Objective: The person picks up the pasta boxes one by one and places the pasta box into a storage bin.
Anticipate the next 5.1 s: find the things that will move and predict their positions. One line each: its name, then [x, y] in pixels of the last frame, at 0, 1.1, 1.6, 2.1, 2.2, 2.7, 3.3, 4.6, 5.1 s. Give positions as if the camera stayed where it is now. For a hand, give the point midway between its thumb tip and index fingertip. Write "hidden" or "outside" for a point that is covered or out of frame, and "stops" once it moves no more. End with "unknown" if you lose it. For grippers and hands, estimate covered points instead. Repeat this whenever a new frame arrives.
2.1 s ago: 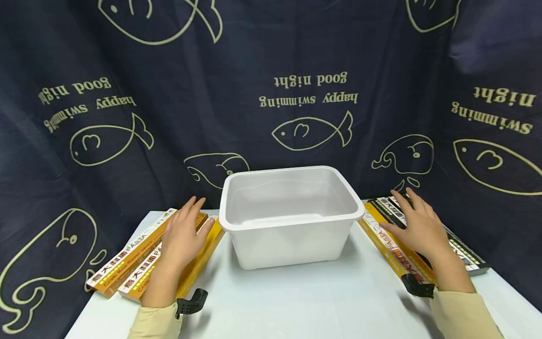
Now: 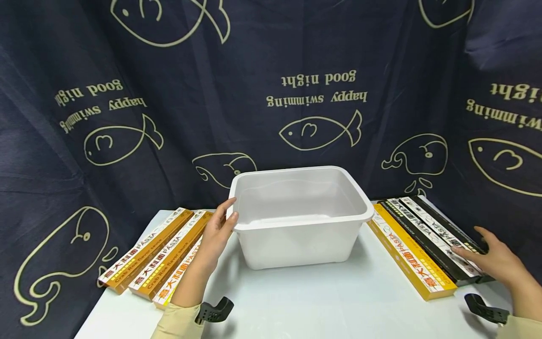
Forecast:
black pasta box: [449, 234] [450, 234] [451, 234] [452, 234] [453, 233] [455, 228] [458, 224] [456, 207] [450, 193]
right hand: [474, 237] [484, 254] unknown

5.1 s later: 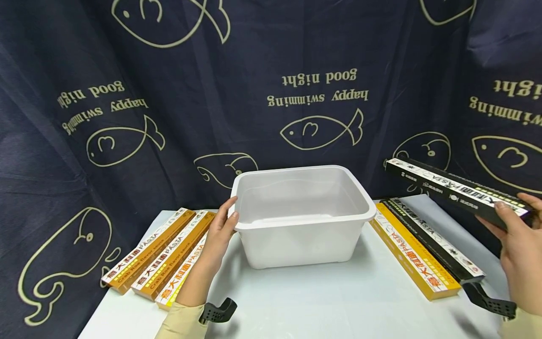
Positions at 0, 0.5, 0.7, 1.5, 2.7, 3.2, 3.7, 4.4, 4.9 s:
black pasta box: [453, 192] [442, 179] [436, 177] [398, 176] [356, 190] [347, 197] [341, 200] [331, 213] [321, 215]
right hand: [511, 198] [503, 187] [498, 184] [463, 179] [413, 178] [396, 181] [390, 180] [370, 181] [357, 191]

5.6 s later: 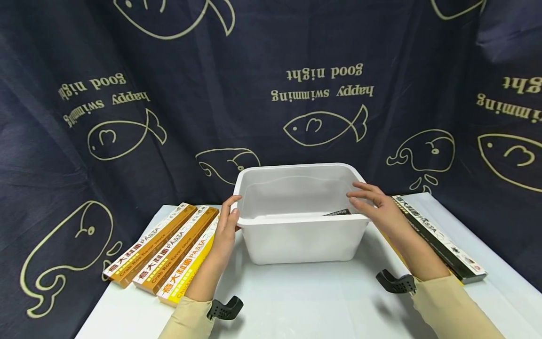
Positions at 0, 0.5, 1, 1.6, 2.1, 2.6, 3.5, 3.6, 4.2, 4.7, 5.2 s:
right hand: [351, 198] [355, 189] [361, 188] [380, 188] [405, 195] [421, 203] [442, 218] [442, 220] [450, 227] [454, 234] [454, 240]

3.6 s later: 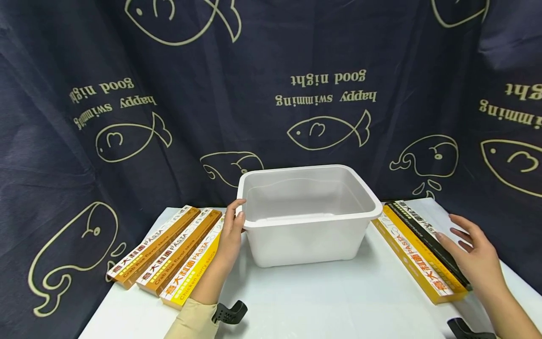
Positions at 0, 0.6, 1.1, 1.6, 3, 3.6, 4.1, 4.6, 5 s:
black pasta box: [429, 237] [429, 237] [429, 237] [429, 237] [434, 238] [439, 236] [441, 234] [445, 232] [447, 232]
right hand: [446, 224] [453, 233] [458, 239] [458, 245] [468, 267] [478, 263] [480, 251] [481, 244] [486, 243]

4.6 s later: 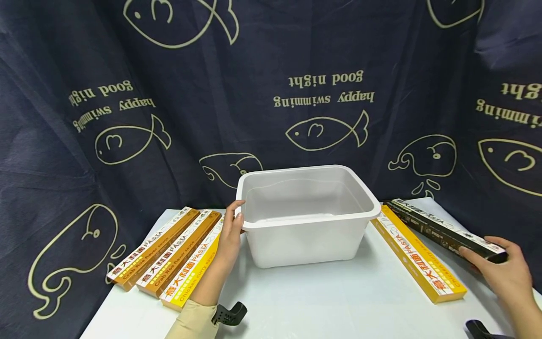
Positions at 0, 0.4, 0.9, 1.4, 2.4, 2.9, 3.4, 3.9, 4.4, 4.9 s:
black pasta box: [444, 232] [446, 231] [446, 232] [448, 231] [449, 221] [440, 208] [433, 199] [423, 192] [412, 188] [398, 192]
right hand: [480, 243] [484, 242] [486, 240] [489, 239] [495, 231] [491, 218] [489, 209] [479, 203] [469, 199] [454, 198]

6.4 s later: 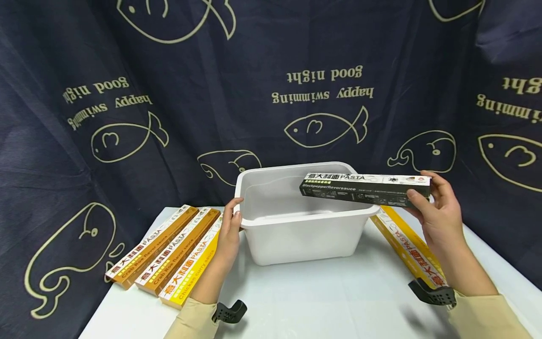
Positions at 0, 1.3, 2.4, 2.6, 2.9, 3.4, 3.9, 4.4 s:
black pasta box: [366, 189] [327, 199] [295, 213] stops
right hand: [417, 183] [358, 182] [348, 179] [351, 180] [356, 179] [360, 182] [366, 188] [371, 196]

